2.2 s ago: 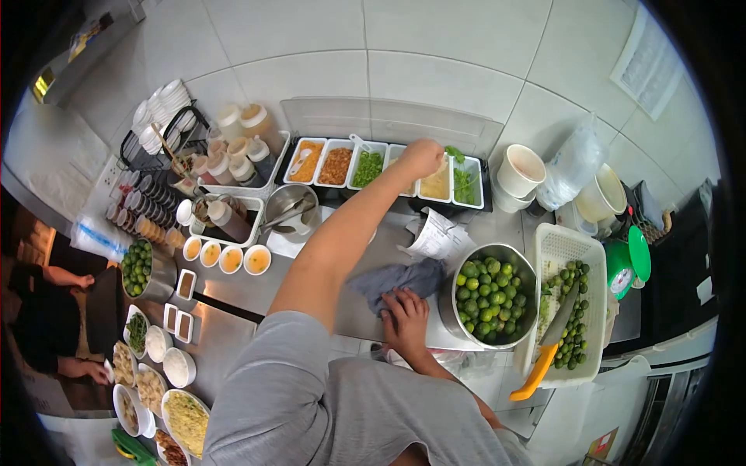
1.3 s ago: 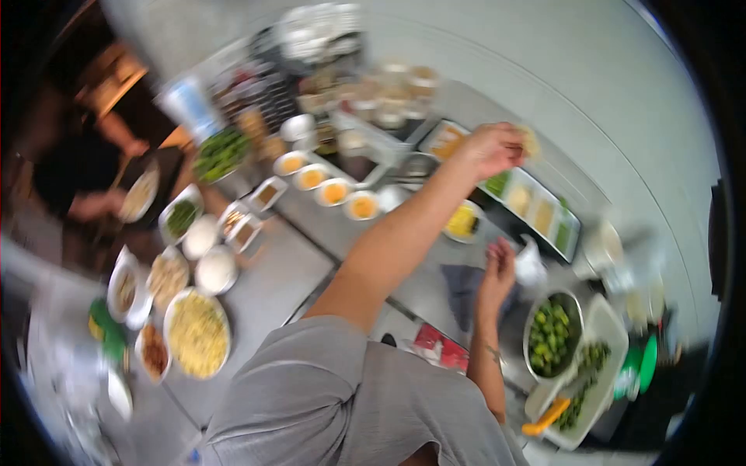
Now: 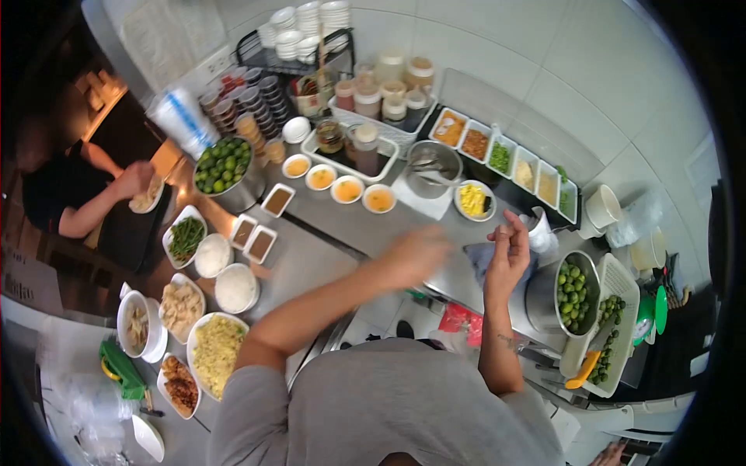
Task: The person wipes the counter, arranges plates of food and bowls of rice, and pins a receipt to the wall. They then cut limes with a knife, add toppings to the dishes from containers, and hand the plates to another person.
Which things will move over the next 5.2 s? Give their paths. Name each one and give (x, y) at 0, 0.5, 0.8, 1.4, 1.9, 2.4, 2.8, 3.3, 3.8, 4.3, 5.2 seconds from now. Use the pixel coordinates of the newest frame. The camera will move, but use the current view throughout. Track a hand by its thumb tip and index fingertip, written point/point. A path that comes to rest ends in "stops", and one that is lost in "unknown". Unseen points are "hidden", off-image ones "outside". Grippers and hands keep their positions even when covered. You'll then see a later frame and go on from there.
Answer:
pinch of chopped green onion: hidden hidden hidden (419, 98) (208, 245) (141, 318) (136, 324) stops
pinch of brown fried topping: hidden hidden hidden hidden hidden hidden hidden hidden (476, 127) (121, 277) hidden
left hand: (439, 262)/(443, 252) (516, 165)/(513, 162) (505, 161)/(502, 159) (413, 97)/(417, 94) (114, 309)/(113, 305) (127, 296)/(123, 293) (454, 139)/(460, 129) (482, 151)/(481, 146) (477, 121)/(481, 119) (110, 279)/(109, 258) (143, 391)/(149, 394)
right hand: (500, 228)/(503, 213) (506, 254)/(507, 245) (498, 253)/(499, 244) (496, 254)/(496, 244) (497, 243)/(503, 234) (494, 244)/(499, 239) (493, 247)/(497, 239) (493, 245)/(497, 237) (494, 247)/(498, 239) (493, 256)/(502, 243) (293, 358)/(290, 342)

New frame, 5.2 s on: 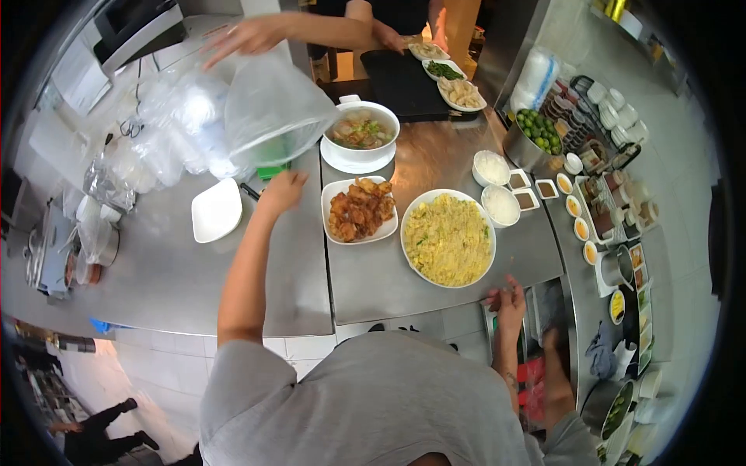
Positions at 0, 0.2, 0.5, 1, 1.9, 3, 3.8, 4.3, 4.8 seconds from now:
empty white square plate: (217, 211) (218, 206) (217, 209) (245, 226) (273, 237) (426, 171) (432, 145) stops
large round plate of fried rice: (448, 239) (448, 239) (448, 239) (448, 239) (448, 239) (444, 258) (422, 218) stops
left hand: (304, 174)/(299, 183) (216, 210)/(202, 218) (197, 226)/(193, 234) (224, 248)/(224, 253) (240, 246)/(248, 247) (397, 177)/(400, 182) (383, 168)/(387, 180) (475, 296)/(484, 295) (516, 306)/(524, 299)
right hand: (504, 289)/(506, 277) (514, 281)/(516, 270) (486, 247)/(482, 236) (387, 188)/(388, 179) (452, 213)/(448, 199) (473, 300)/(473, 282) (495, 247)/(499, 244) (516, 228)/(513, 223) (592, 343)/(599, 341)

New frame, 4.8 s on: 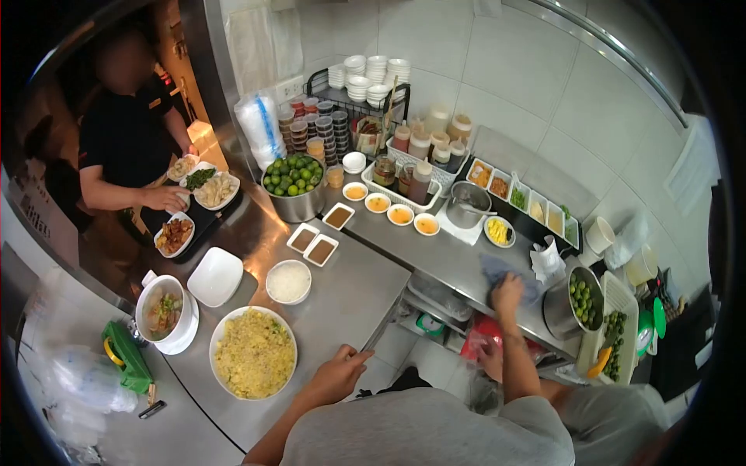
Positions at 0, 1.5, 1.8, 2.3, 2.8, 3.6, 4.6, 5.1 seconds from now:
left hand: (363, 367)/(369, 351) (488, 84)/(492, 84) (474, 43)/(473, 51) (484, 18)/(479, 24) (480, 14)/(478, 20) (482, 11)/(478, 16) stops
right hand: (500, 284)/(507, 277) (527, 77)/(521, 66) (503, 26)/(492, 13) (504, 31)/(492, 18) stops

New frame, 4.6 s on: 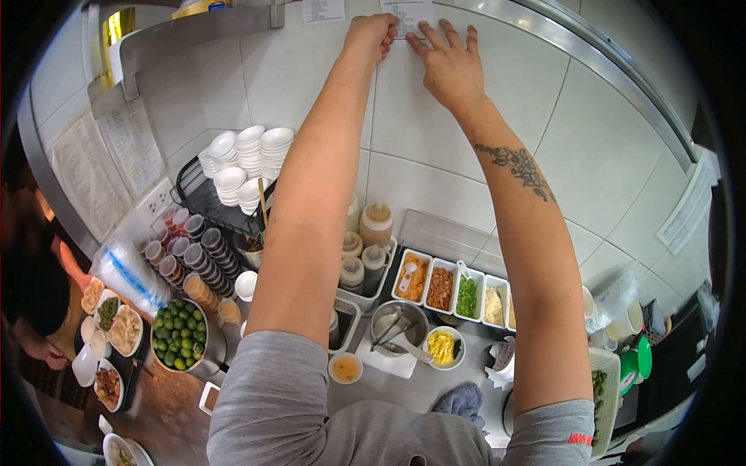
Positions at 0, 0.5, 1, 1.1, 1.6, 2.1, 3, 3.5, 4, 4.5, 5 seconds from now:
blue-grey cloth: (460, 402) (460, 402) (460, 402) (460, 402) (460, 402) (460, 402) (476, 393) (471, 358) (420, 415) (419, 397) (435, 386)
white bowl of yellow strips: (443, 347) (443, 347) (443, 347) (443, 347) (443, 347) (443, 347) (443, 347) (443, 347) (443, 347) (440, 346) (458, 350)
spike stacked with paper receipts: (502, 363) (502, 363) (502, 363) (502, 363) (502, 363) (502, 363) (521, 359) (515, 362) (509, 366) stops
left hand: (399, 19)/(391, 30) (399, 18)/(391, 29) (359, 10)/(362, 17) (363, 10)/(363, 9) unknown

